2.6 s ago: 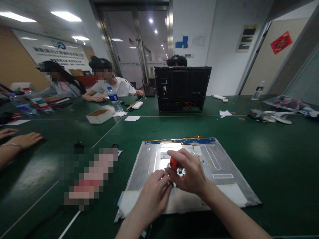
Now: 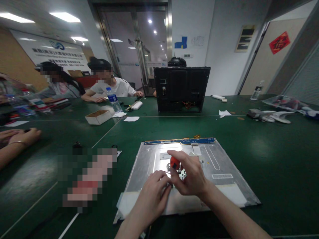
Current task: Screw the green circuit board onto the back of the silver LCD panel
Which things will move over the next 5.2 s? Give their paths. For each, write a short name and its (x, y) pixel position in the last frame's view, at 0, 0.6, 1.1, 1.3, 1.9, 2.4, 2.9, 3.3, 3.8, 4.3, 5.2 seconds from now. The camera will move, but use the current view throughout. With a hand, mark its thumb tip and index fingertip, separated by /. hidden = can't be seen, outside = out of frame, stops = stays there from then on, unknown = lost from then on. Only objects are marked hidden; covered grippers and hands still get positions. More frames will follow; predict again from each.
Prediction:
right hand: (172, 171)/(167, 154) (173, 171)/(167, 153) (168, 170)/(166, 156) (171, 170)/(166, 153) (167, 169)/(165, 156) (171, 167)/(167, 152) (168, 165)/(166, 152) (171, 166)/(168, 152) (173, 166)/(170, 154) (167, 167)/(168, 157) (170, 166)/(172, 155)

